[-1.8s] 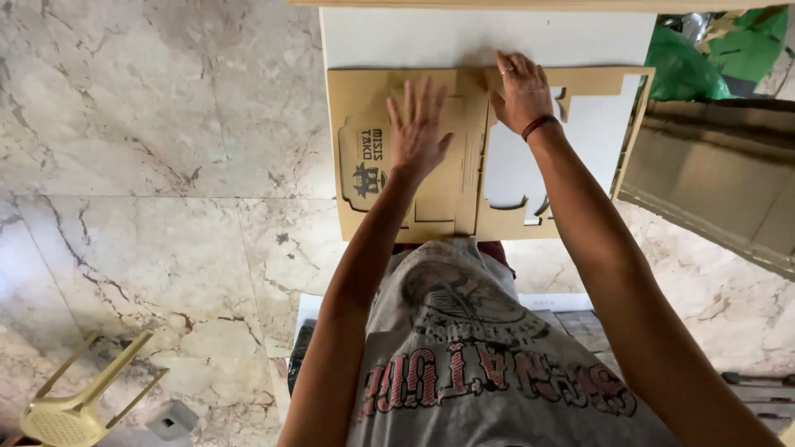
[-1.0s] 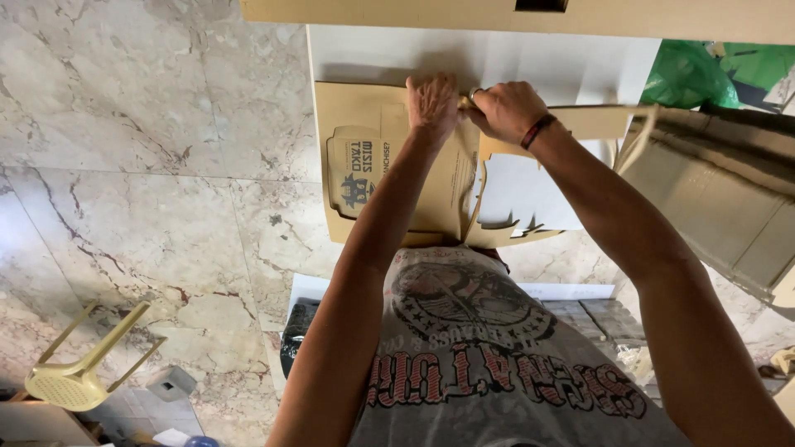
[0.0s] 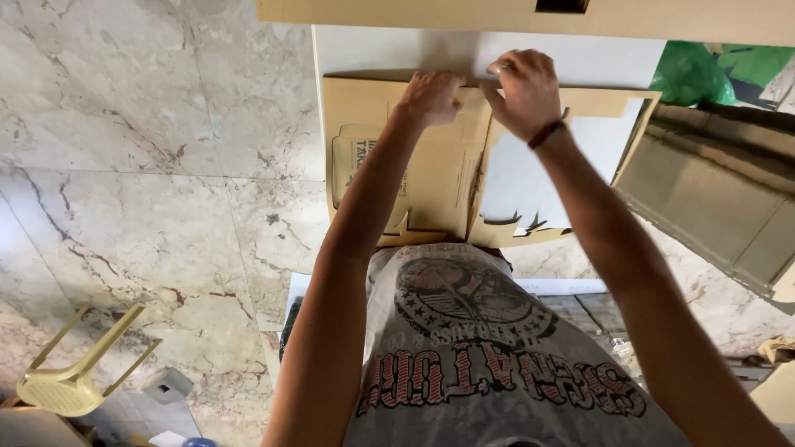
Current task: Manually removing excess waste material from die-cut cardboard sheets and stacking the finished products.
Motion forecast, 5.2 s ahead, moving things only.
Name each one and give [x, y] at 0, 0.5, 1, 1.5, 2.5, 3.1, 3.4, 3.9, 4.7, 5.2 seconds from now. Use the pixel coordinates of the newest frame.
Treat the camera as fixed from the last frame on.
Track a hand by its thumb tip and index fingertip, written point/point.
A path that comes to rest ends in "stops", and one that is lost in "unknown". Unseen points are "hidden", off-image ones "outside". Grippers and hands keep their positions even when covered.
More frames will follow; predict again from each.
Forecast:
left hand: [458, 103]/[459, 91] [461, 87]/[467, 90] [455, 90]/[458, 81] [395, 87]/[406, 79] [416, 95]/[407, 98] [401, 95]/[424, 84] [402, 93]/[408, 100] [390, 89]/[397, 80] [423, 122]/[414, 93] [430, 123]/[410, 91]
right hand: [484, 80]/[499, 84] [476, 98]/[440, 135] [455, 111]/[438, 134] [441, 122]/[437, 142] [397, 106]/[402, 120] [417, 108]/[411, 134] [421, 121]/[422, 146] [406, 97]/[430, 87] [410, 92]/[437, 80] [414, 105]/[434, 97]

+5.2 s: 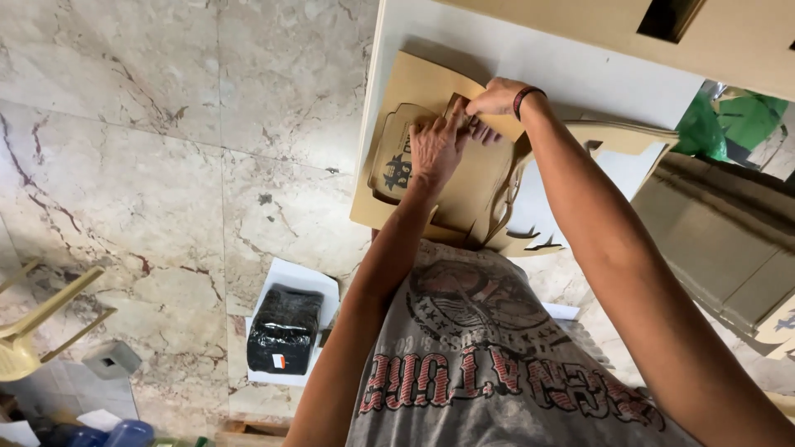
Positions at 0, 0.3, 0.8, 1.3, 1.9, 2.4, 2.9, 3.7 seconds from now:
die-cut cardboard waste frame: [513, 171] [508, 169] [510, 166] [519, 167] [525, 174] [516, 170] [495, 155] [487, 154]
printed Misis Tako cardboard box blanks: [447, 174] [443, 174] [446, 179] [449, 170] [452, 169] [462, 167] stops
left hand: [472, 133]/[460, 98] [455, 134]/[460, 100] [444, 147]/[460, 109] [449, 142]/[454, 115] [442, 145]/[464, 117] [384, 192]/[337, 172] [367, 182]/[353, 174] [370, 188]/[363, 187]
right hand: [470, 113]/[487, 109] [469, 110]/[474, 116] [471, 113]/[479, 130] [471, 125]/[495, 145] [475, 118]/[494, 126] [464, 94]/[471, 70] [626, 210]/[645, 210] [577, 203]/[581, 195]

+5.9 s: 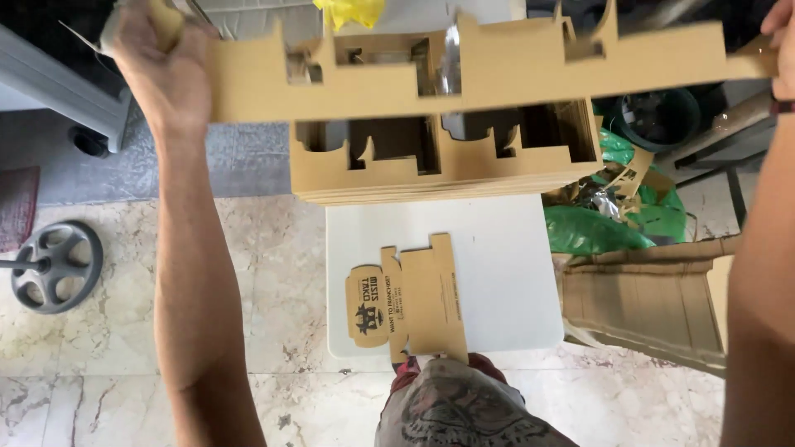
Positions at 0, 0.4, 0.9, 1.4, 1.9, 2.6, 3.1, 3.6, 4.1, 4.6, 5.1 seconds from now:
die-cut cardboard waste frame: [453, 68] [434, 98] [441, 98] [448, 97] [444, 100] [446, 102] [440, 114] [530, 106] stops
printed Misis Tako cardboard box blanks: [407, 302] [407, 302] [407, 302] [407, 302] [407, 302] [407, 302] [407, 302] [407, 302] [427, 350] [535, 339] outside
left hand: [191, 37]/[184, 1] [303, 152]/[285, 141] [322, 208]/[329, 157] [312, 129]/[269, 110] [289, 136]/[285, 138] [289, 140]/[286, 140] [293, 133]/[274, 132] [368, 326]/[329, 314] [375, 360]/[370, 346] [480, 373]/[469, 350] [755, 339]/[726, 309]
right hand: [778, 16]/[763, 25] [588, 125]/[599, 132] [564, 189]/[560, 156] [578, 106]/[600, 105] [597, 88]/[607, 84] [582, 82]/[592, 78] [577, 112]/[605, 112] [470, 319]/[481, 302] [472, 345]/[492, 338] [621, 357]/[624, 336] outside

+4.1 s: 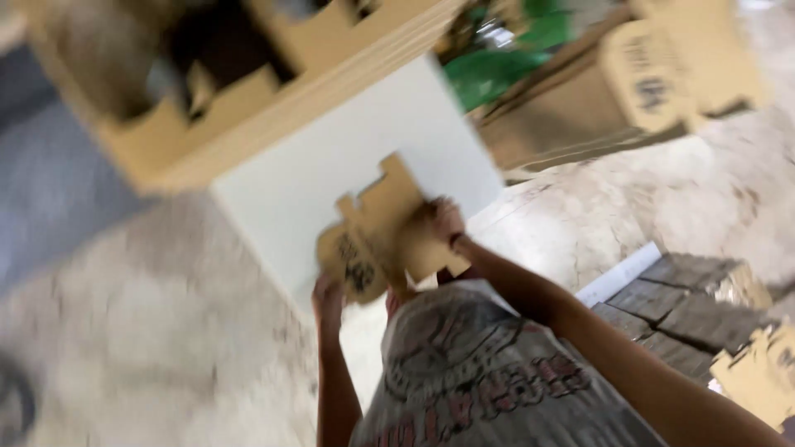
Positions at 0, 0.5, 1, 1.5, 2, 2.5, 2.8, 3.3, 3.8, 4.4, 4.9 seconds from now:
printed Misis Tako cardboard box blanks: [388, 238] [473, 175] [724, 24] [712, 33] [697, 37] [705, 40] [701, 42] [691, 37] [663, 44] hidden hidden
left hand: [342, 275]/[331, 265] [438, 236]/[419, 220] [679, 63]/[646, 44] outside outside outside outside outside [451, 137]/[436, 105] [516, 393]/[513, 383] outside
right hand: [427, 211]/[442, 194] [560, 149]/[557, 127] outside [706, 120]/[733, 113] [688, 121]/[705, 117] [695, 114]/[715, 110] [692, 118]/[715, 116] [688, 113]/[702, 115] [626, 230]/[601, 241] [445, 246]/[455, 250] [393, 400]/[402, 392]

